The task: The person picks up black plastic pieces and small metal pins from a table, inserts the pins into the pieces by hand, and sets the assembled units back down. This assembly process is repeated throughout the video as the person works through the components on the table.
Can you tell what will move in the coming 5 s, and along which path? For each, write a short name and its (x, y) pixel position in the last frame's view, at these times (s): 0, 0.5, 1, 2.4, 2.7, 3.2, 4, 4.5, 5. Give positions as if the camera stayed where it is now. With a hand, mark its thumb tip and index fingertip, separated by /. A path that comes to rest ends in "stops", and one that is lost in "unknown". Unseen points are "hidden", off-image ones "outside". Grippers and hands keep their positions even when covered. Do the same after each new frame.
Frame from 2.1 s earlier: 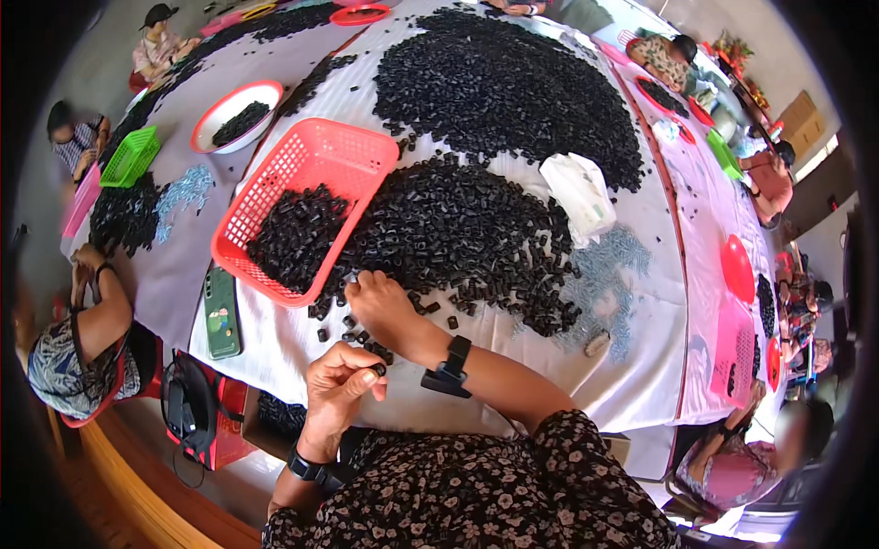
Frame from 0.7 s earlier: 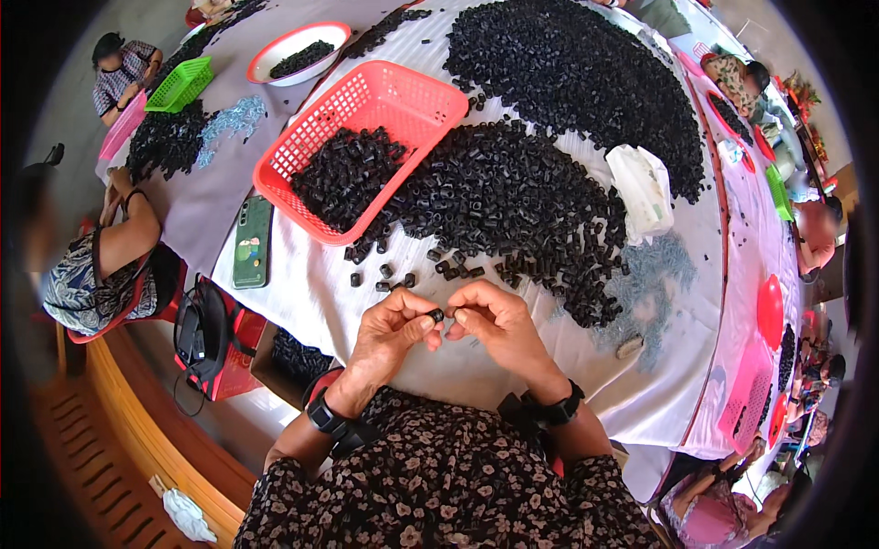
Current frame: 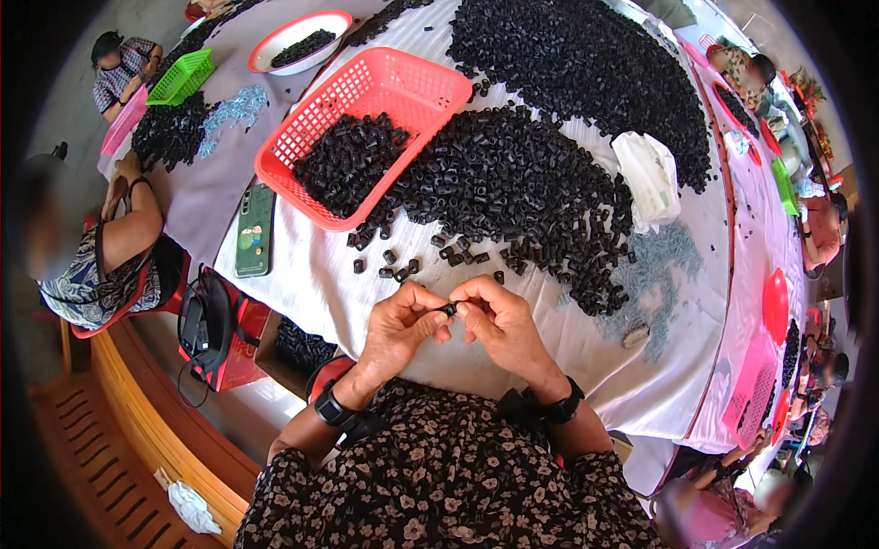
small metal pin: hidden hidden hidden hidden hidden (460, 303) (441, 306) (438, 314) hidden
left hand: (444, 315)/(444, 306) (441, 314)/(441, 313) (441, 319)/(441, 323) (393, 297)/(391, 289) (419, 301)/(413, 288) (424, 301)/(431, 300) (428, 314)/(429, 304) (425, 311)/(424, 304) (430, 321)/(435, 312)
right hand: (463, 308)/(459, 301) (450, 325)/(449, 294) (434, 332)/(441, 305) (488, 334)/(483, 322) (489, 329)/(480, 313) (471, 307)/(470, 301) (451, 308)/(452, 305) stops

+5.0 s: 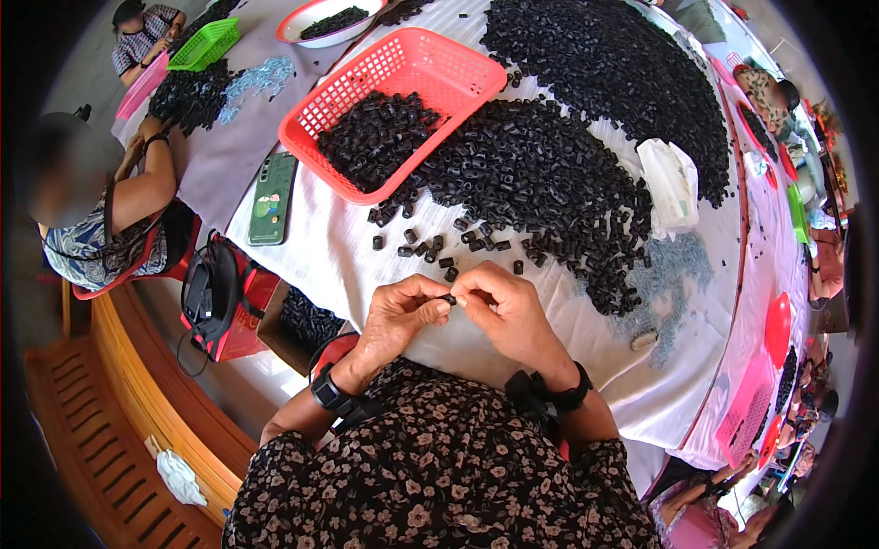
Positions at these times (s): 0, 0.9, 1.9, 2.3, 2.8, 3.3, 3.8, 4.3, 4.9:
small black plastic cap: (449, 299) (443, 319) (443, 320) (434, 308) (436, 304) (438, 303) (436, 298) (434, 293) (453, 285)
small black plastic piece: hidden hidden hidden hidden hidden hidden hidden (418, 220) (472, 269)
left hand: (446, 303)/(452, 295) (439, 321)/(445, 315) (437, 323)/(443, 317) (428, 311)/(433, 308) (431, 306)/(435, 302) (433, 305)/(438, 300) (431, 302)/(438, 295) (431, 297)/(434, 292) (446, 287)/(453, 280)
right hand: (468, 296)/(466, 293) (451, 315)/(459, 313) (404, 257)/(398, 239) (435, 230)/(427, 215) (464, 211)/(460, 200) (402, 229)/(399, 220) (394, 220)/(396, 207) (436, 220)/(425, 211) (476, 273)/(476, 261)

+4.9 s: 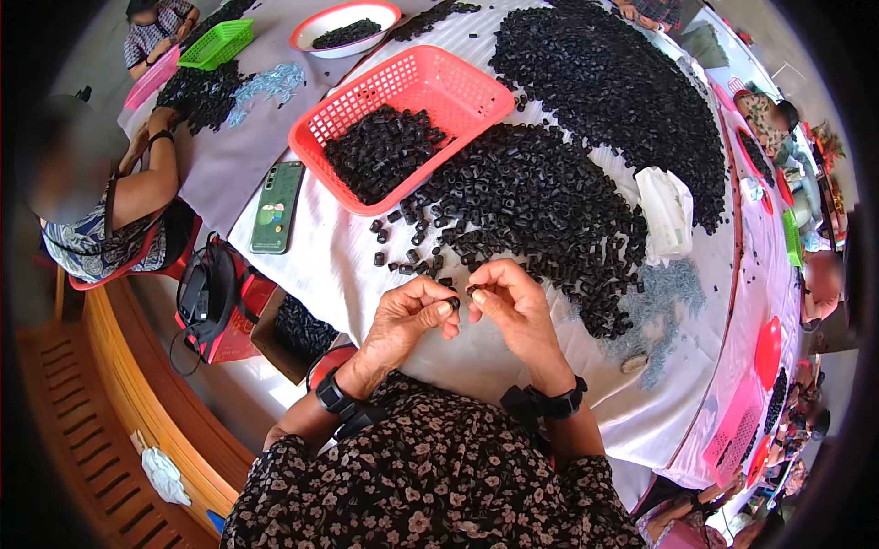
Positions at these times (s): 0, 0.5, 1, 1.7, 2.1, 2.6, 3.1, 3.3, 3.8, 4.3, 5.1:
small black plastic cap: (453, 303) (464, 304) (464, 314) (468, 321) (470, 321) hidden hidden hidden hidden hidden (465, 290)
small black plastic piece: (472, 290) (475, 298) (473, 311) (479, 319) (477, 316) hidden hidden hidden hidden hidden (469, 288)
left hand: (446, 305)/(453, 299) (457, 306)/(462, 302) (460, 314)/(464, 312) (462, 319)/(467, 316) (463, 320)/(465, 320) (462, 313)/(461, 315) (446, 298)/(446, 309) (444, 291)/(445, 301) (443, 284)/(446, 293) (449, 280)/(456, 279) (452, 287)/(459, 286)
right hand: (476, 294)/(476, 282) (478, 305)/(476, 293) (481, 316)/(475, 305) (487, 321)/(486, 314) (487, 319)/(486, 313) (468, 327)/(467, 308) (448, 317)/(451, 298) (446, 313)/(451, 294) (451, 303)/(457, 281) (455, 287)/(463, 268) (475, 294)/(471, 280)

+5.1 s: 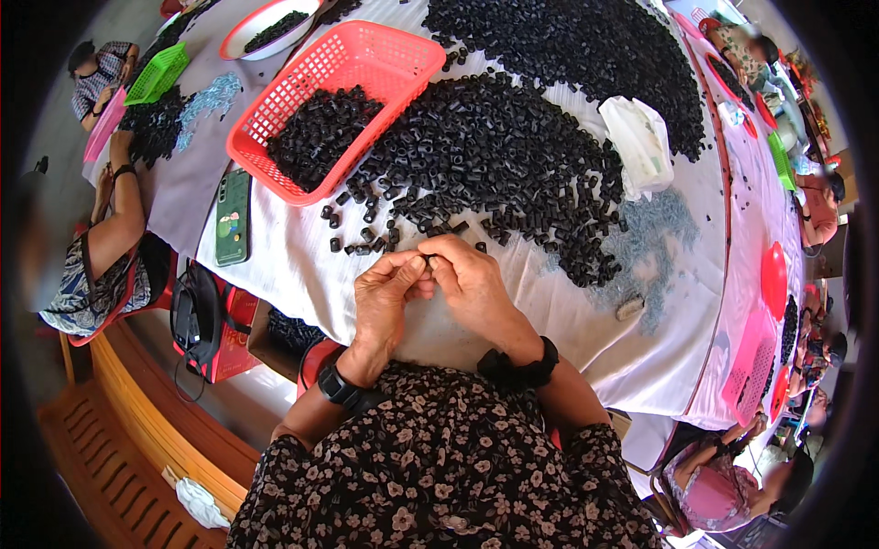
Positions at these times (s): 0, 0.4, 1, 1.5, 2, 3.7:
small black plastic cap: (426, 261) (433, 268) (438, 278) hidden hidden hidden
small black plastic piece: (430, 258) (438, 265) (442, 275) hidden hidden hidden
left hand: (413, 260)/(421, 258) (421, 263)/(432, 271) (430, 272)/(433, 277) (416, 272)/(418, 278) (417, 268)/(419, 270) (369, 248)/(376, 240)
right hand: (436, 264)/(428, 249) (450, 262)/(440, 253) (450, 279)/(450, 267) (429, 286)/(425, 271) (426, 281)/(423, 270) (520, 246)/(520, 243)

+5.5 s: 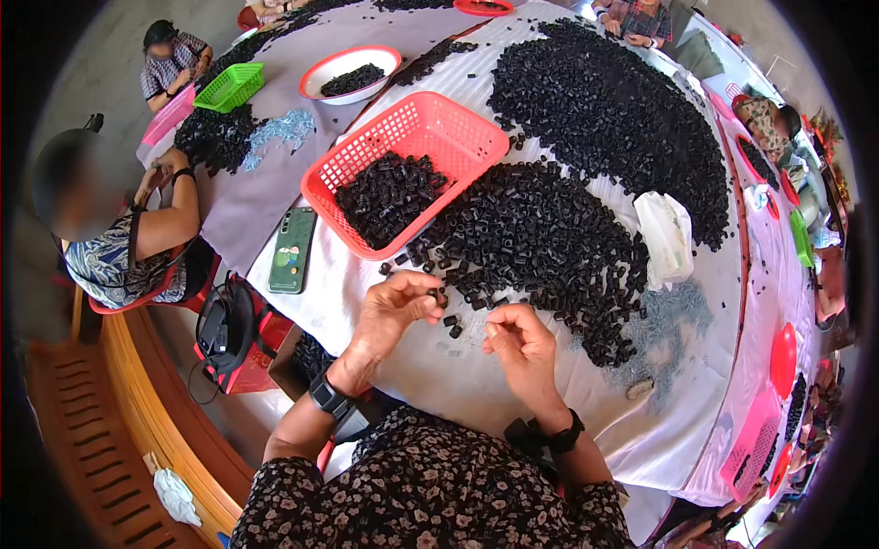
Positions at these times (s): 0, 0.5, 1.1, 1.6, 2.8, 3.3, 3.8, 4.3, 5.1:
small black plastic cap: (435, 294) (453, 319) (455, 332) (448, 331) (456, 375) (450, 374) (439, 357) (431, 347) (440, 324)
small metal pin: (483, 325) (479, 326) (470, 336) (471, 341) hidden hidden hidden hidden hidden
small black plastic piece: hidden hidden hidden hidden hidden hidden hidden (441, 286) (451, 313)
left hand: (433, 300)/(434, 289) (456, 328)/(459, 311) (457, 346)/(458, 330) (453, 337)/(453, 326) (450, 378)/(456, 372) (444, 377)/(452, 372) (434, 360)/(440, 356) (425, 348)/(431, 343) (430, 324)/(441, 320)
right hand: (492, 328)/(492, 320) (486, 327)/(488, 321) (479, 336)/(479, 332) (484, 339)/(477, 333) (484, 317)/(484, 312) (455, 305)/(445, 293) (460, 299)/(456, 290) (449, 292)/(450, 283) (458, 331)/(453, 318)

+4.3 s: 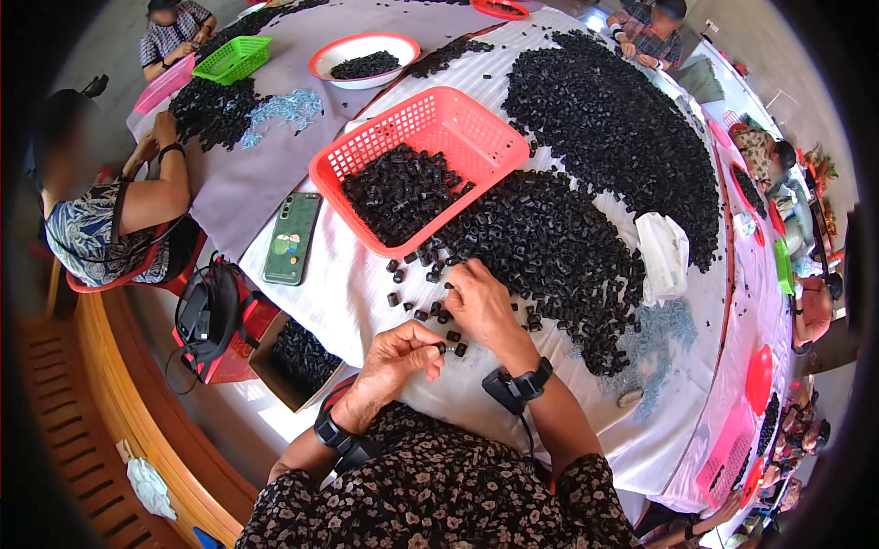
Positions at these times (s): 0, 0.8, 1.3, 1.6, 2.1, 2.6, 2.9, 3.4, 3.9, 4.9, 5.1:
small black plastic cap: (439, 349) (452, 326) (464, 327) (469, 323) (467, 322) (474, 328) (474, 332) (479, 340) (482, 347) (473, 332) (471, 330)
small black plastic piece: (449, 285) (462, 315) (472, 338) (477, 335) (477, 338) (487, 334) (495, 336) (497, 341) (489, 345) (476, 334) (473, 331)
left hand: (434, 349)/(439, 344) (442, 325)/(452, 322) (455, 327)/(465, 322) (459, 325)/(467, 320) (457, 324)/(463, 319) (466, 328)/(474, 326) (466, 331)/(473, 327) (472, 342)/(477, 333) (478, 350)/(481, 344) (462, 343)/(466, 346) (462, 326)/(461, 329)
right hand: (456, 293)/(458, 283) (470, 334)/(466, 321) (488, 334)/(482, 321) (492, 331)/(489, 320) (477, 343)/(483, 333) (495, 336)/(490, 326) (496, 338)/(497, 330) (501, 342)/(500, 335) (497, 347)/(496, 340) (468, 350)/(466, 331) (515, 351)/(515, 340)

